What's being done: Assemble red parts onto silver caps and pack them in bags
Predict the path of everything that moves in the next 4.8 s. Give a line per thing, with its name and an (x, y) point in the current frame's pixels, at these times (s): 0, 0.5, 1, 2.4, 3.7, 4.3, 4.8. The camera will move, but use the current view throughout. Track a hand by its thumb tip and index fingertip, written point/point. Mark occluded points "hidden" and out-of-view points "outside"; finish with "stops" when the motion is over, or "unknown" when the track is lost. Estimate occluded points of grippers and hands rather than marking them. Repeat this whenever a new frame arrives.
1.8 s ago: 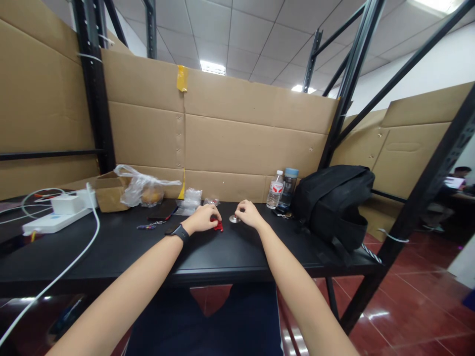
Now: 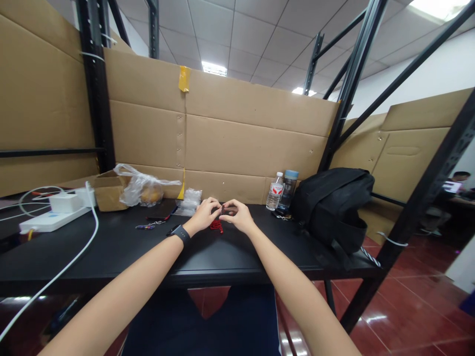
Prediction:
round silver cap: (230, 219) (230, 219) (230, 219) hidden (227, 211) (238, 206) (242, 205)
round silver cap: (223, 210) (224, 210) (233, 229) (234, 228) (224, 211) (237, 206) (240, 205)
small red part: (231, 215) (231, 215) (231, 215) hidden (231, 210) (239, 205) (244, 206)
small red part: (220, 209) (223, 210) (235, 223) hidden (220, 210) (235, 205) (239, 205)
left hand: (220, 210)/(221, 212) (222, 210)/(222, 212) (220, 214)/(220, 216) (234, 224)/(232, 226) (222, 210)/(223, 210) (179, 212)/(180, 212) (218, 212)/(223, 214)
right hand: (220, 218)/(226, 209) (224, 210)/(224, 214) (233, 221)/(237, 225) (239, 209)/(237, 212) (225, 216)/(224, 203) (232, 212)/(233, 200) (236, 211)/(236, 200)

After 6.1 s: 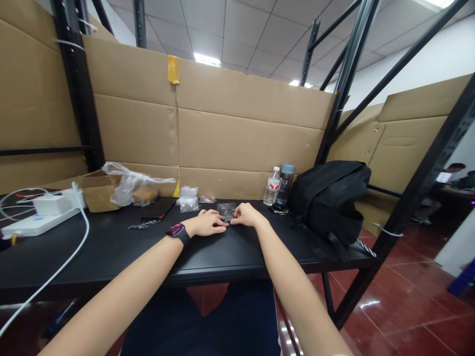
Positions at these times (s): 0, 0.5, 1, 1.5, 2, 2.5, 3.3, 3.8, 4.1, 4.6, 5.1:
left hand: (225, 230)/(228, 227) (225, 229)/(228, 228) (224, 230)/(228, 228) (225, 229)/(229, 228) (225, 230)/(229, 226) (225, 228)/(229, 226) (214, 213)/(220, 209) (213, 210)/(217, 203) (211, 213)/(219, 214) (214, 206)/(215, 205) (204, 202)/(207, 200)
right hand: (232, 224)/(234, 220) (230, 225)/(231, 221) (236, 224)/(237, 223) (232, 223)/(232, 220) (227, 220)/(230, 214) (228, 215)/(230, 208) (234, 216)/(229, 212) (231, 212)/(228, 204) (231, 218)/(227, 213) (227, 203)/(226, 202) (232, 206)/(231, 201)

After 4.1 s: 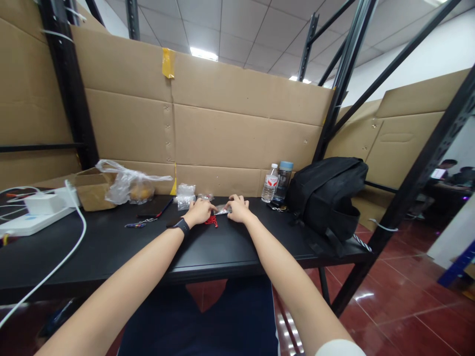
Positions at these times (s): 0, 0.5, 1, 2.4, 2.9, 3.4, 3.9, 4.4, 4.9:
round silver cap: (221, 209) (220, 204) (224, 203) (222, 198) stops
round silver cap: (221, 209) (220, 204) (222, 203) (220, 198) stops
round silver cap: hidden hidden hidden (242, 213) (236, 203) (216, 204) (216, 203) stops
small red part: hidden hidden hidden hidden (217, 212) (215, 204) stops
small clear plastic bag: (221, 209) (219, 205) (222, 203) (221, 198) stops
left hand: (209, 210)/(217, 211) (212, 203)/(213, 203) (202, 199)/(205, 197) (219, 227)/(221, 228) (217, 213)/(219, 213) (216, 206)/(215, 207) (214, 204)/(215, 205) (213, 203)/(215, 203) (213, 198)/(215, 201)
right hand: (229, 215)/(225, 210) (225, 201)/(224, 200) (231, 203)/(229, 198) (243, 220)/(239, 211) (237, 211)/(234, 199) (216, 215)/(215, 200) (215, 213)/(218, 200) (214, 206)/(218, 203) (219, 204)/(220, 207)

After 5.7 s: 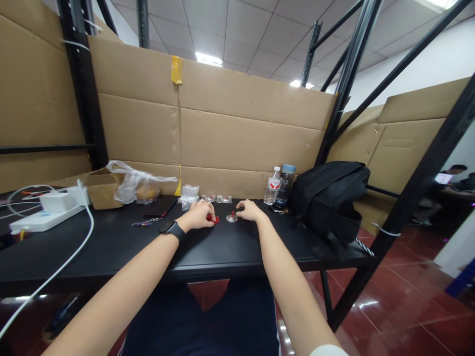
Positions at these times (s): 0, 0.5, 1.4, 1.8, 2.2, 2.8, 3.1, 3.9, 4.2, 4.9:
round silver cap: hidden (245, 214) (220, 201) (219, 200) (219, 199) (220, 201) (223, 208) (225, 234) stops
small red part: hidden hidden (215, 201) (216, 201) (217, 201) (218, 201) (220, 209) (227, 229) stops
left hand: (212, 224)/(214, 223) (218, 224)/(215, 226) (215, 202)/(216, 203) (215, 202)/(216, 203) (218, 202)/(218, 204) (216, 200)/(218, 200) (222, 212)/(221, 210) (219, 218)/(223, 216) (188, 209)/(191, 208) (225, 230)/(226, 234)
right hand: (237, 215)/(236, 211) (244, 219)/(242, 211) (217, 209)/(220, 199) (217, 208)/(221, 201) (221, 202)/(221, 204) (222, 206)/(222, 209) (223, 210)/(223, 211) (234, 216)/(231, 213) (234, 218)/(230, 216) (235, 219)/(235, 220)

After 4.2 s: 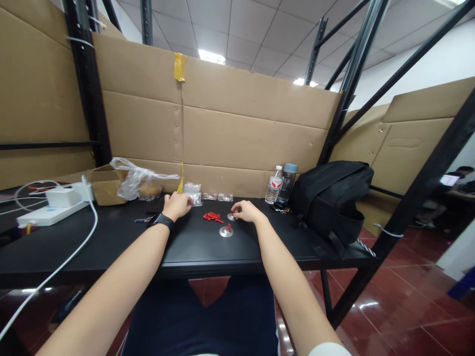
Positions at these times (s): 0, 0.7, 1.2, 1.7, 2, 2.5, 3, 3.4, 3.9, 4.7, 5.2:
round silver cap: (232, 217) (235, 219) (223, 200) (221, 204) (225, 203) (234, 199) (232, 209) (231, 211) (230, 211) (228, 207) (226, 202)
round silver cap: (226, 231) (225, 232) (220, 200) (219, 204) (222, 203) (232, 199) (231, 210) (229, 211) (229, 211) (227, 207) (225, 202)
small red part: (235, 213) (237, 215) (226, 201) (224, 204) (227, 203) (236, 200) hidden hidden hidden hidden hidden
small red part: (228, 227) (226, 228) (216, 199) (216, 204) (219, 204) (231, 200) hidden hidden hidden hidden hidden
small clear plastic bag: (192, 203) (194, 205) (195, 205) (197, 204) (197, 204) (216, 197) (226, 205) (226, 205) (226, 205) (225, 205) (225, 201)
left hand: (190, 207)/(192, 205) (226, 228)/(227, 232) (219, 201)/(218, 202) (217, 204)/(217, 205) (196, 210)/(198, 200) (210, 202)/(211, 204) (221, 216)/(227, 217) (216, 215)/(226, 217) (216, 215)/(225, 219) (216, 215)/(227, 219) (213, 211)/(224, 213)
right hand: (235, 216)/(231, 214) (236, 218)/(236, 218) (224, 199)/(225, 201) (220, 207)/(219, 198) (221, 209)/(221, 197) (230, 208)/(229, 197) (233, 218)/(233, 210) (231, 219)/(233, 214) (231, 219)/(232, 214) (231, 213)/(230, 205) (228, 208)/(230, 201)

